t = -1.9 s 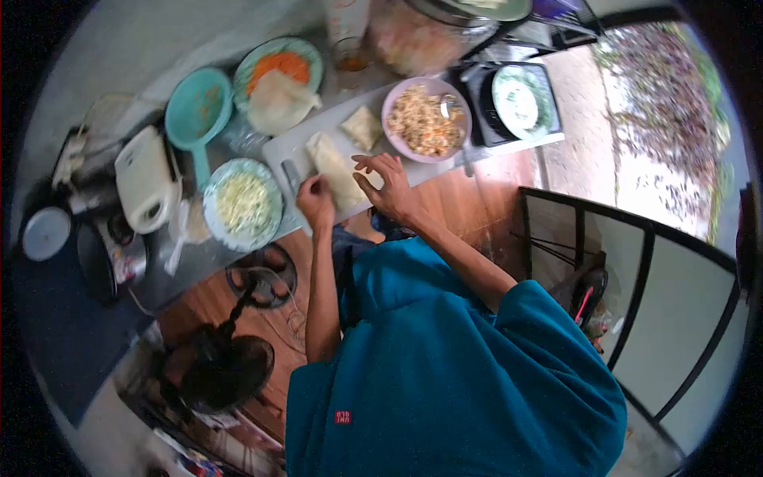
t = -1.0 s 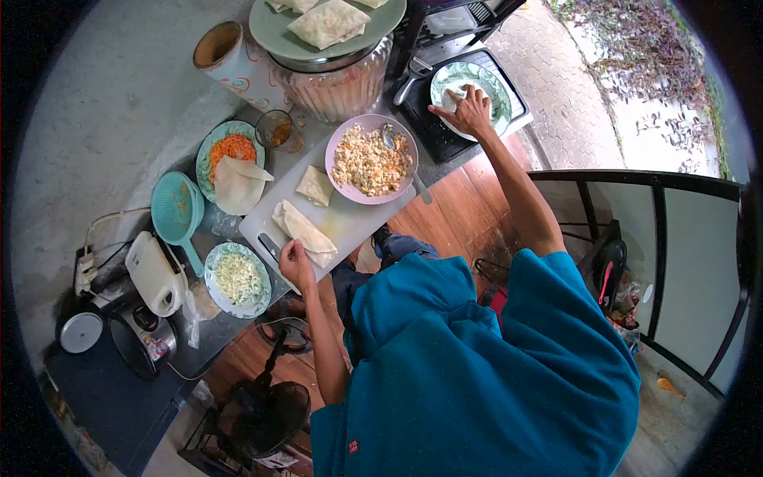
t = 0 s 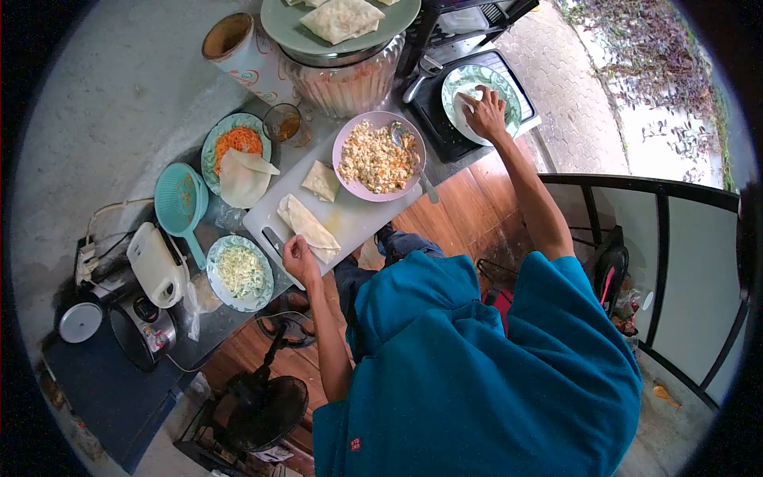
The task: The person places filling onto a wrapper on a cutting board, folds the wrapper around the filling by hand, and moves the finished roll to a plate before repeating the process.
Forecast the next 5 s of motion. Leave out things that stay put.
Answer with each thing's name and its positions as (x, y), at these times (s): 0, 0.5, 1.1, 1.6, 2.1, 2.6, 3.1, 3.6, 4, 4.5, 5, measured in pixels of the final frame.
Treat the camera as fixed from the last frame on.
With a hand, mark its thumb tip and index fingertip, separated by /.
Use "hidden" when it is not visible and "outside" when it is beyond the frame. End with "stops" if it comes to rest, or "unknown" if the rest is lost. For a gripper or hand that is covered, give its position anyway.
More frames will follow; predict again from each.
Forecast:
right hand: (463, 107)/(460, 95) (443, 115)/(459, 99) (440, 115)/(457, 101) (472, 104)/(462, 89) (463, 111)/(458, 98) (460, 112)/(454, 99) (472, 116)/(457, 100) (473, 114)/(458, 94) (456, 111)/(457, 100) (474, 118)/(457, 103) (476, 112)/(461, 96)

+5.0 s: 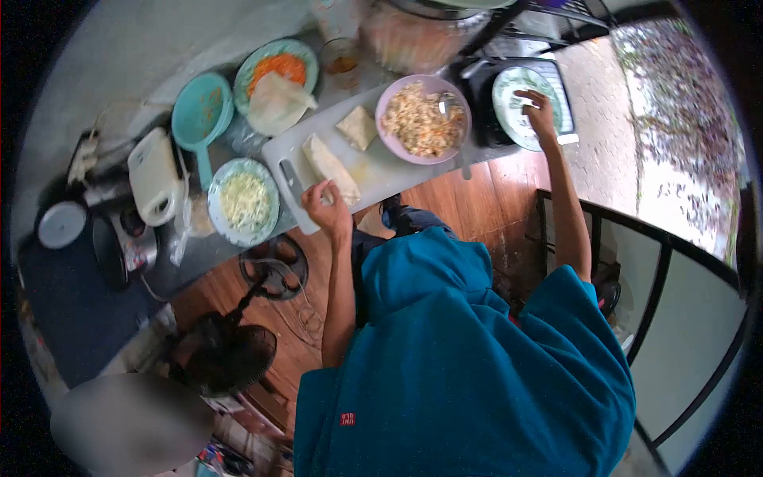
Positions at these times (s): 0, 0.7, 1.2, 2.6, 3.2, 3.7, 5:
right hand: (524, 109)/(515, 90) (343, 159)/(313, 168) (339, 162)/(319, 173) (327, 169)/(310, 142) (343, 158)/(328, 133) (347, 156)/(335, 130) (339, 158)/(325, 133)

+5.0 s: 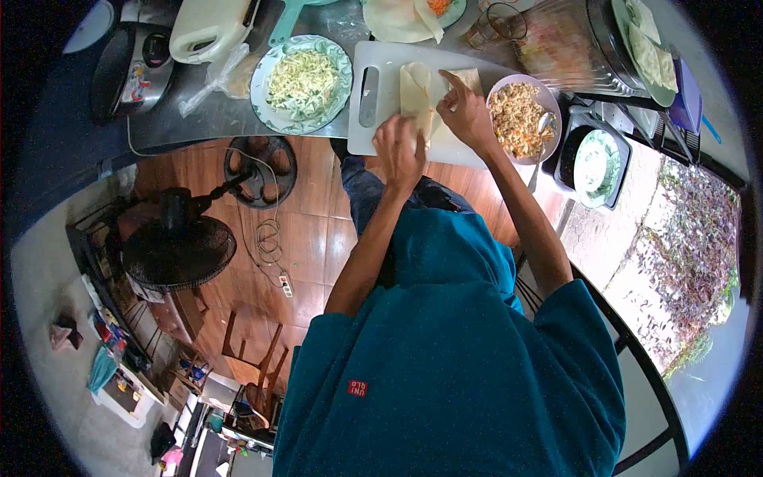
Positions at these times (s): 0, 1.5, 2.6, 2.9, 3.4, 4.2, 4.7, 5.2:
left hand: (424, 134)/(419, 120) (403, 122)/(397, 106) (405, 127)/(406, 116) (398, 124)/(398, 111) (400, 125)/(401, 111) (399, 124)/(395, 108) (403, 120)/(399, 109) (408, 122)/(407, 110)
right hand: (444, 103)/(445, 72) (421, 111)/(434, 81) (413, 114)/(408, 77) (409, 115)/(398, 76) (411, 116)/(403, 75) (409, 116)/(401, 75) (410, 109)/(419, 72) (419, 101)/(432, 68)

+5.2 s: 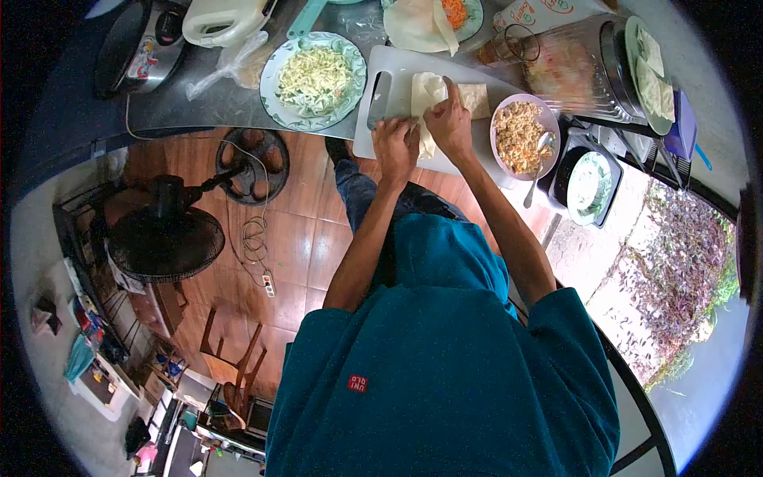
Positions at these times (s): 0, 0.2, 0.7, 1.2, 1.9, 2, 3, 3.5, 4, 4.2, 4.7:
left hand: (416, 129)/(416, 118) (420, 128)/(420, 119) (414, 130)/(414, 122) (423, 131)/(423, 116) (428, 136)/(435, 117) (431, 136)/(436, 117) (410, 132)/(410, 117) (413, 131)/(415, 120) (401, 125)/(403, 111) (406, 123)/(405, 113) (414, 126)/(411, 115)
right hand: (429, 110)/(445, 80) (431, 114)/(440, 79) (422, 116)/(417, 78) (434, 113)/(442, 80) (437, 111)/(448, 81) (444, 110)/(456, 82) (424, 115)/(424, 85) (418, 116)/(415, 88) (437, 119)/(438, 88) (428, 120)/(441, 98) (419, 116)/(425, 114)

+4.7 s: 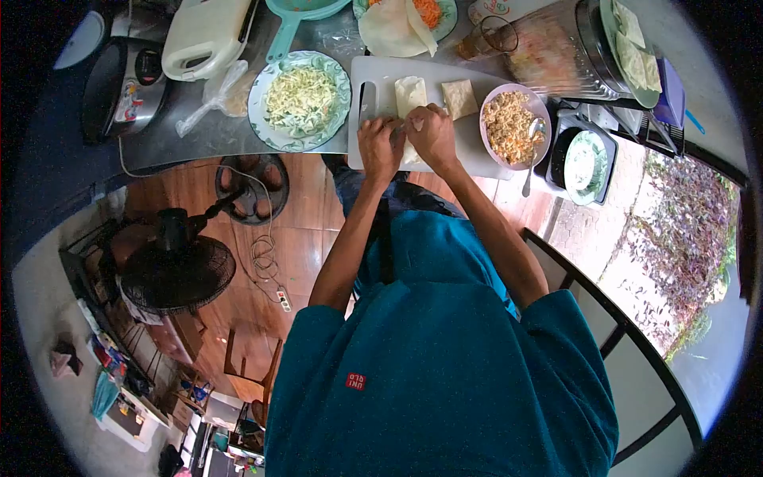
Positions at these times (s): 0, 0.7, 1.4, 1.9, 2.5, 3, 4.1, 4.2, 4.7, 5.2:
left hand: (404, 132)/(400, 122) (392, 128)/(391, 119) (394, 120)/(393, 113) (396, 122)/(396, 114) (397, 124)/(397, 117) (383, 143)/(402, 119) (413, 121)/(397, 123) stops
right hand: (407, 122)/(413, 119) (408, 138)/(404, 123) (412, 138)/(417, 118) (409, 125)/(411, 120) (404, 130)/(404, 122) (410, 145)/(404, 127) (563, 184)/(569, 175) (574, 185)/(582, 180) (576, 175)/(581, 159) (569, 167)/(572, 149)

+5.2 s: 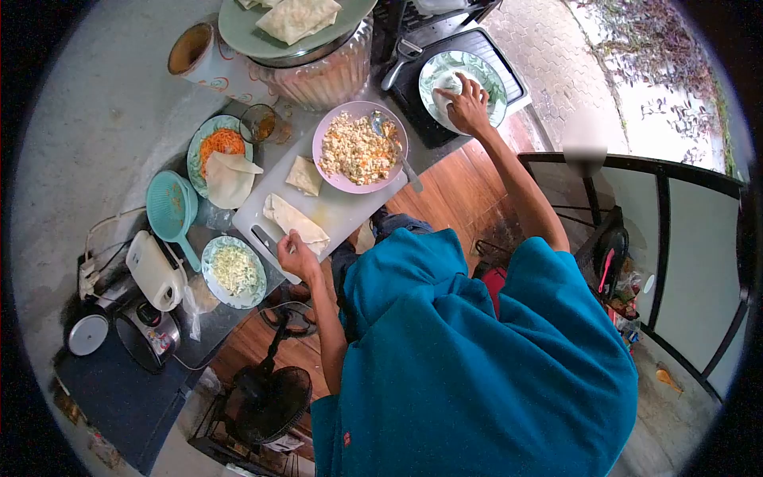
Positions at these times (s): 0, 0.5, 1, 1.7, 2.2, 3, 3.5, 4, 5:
right hand: (451, 106)/(436, 89) (425, 121)/(435, 96) (424, 122)/(436, 102) (444, 98)/(449, 83) (311, 228)/(282, 227) (293, 225)/(283, 229) (296, 226)/(279, 222) (295, 231)/(283, 232) (280, 219)/(261, 221)

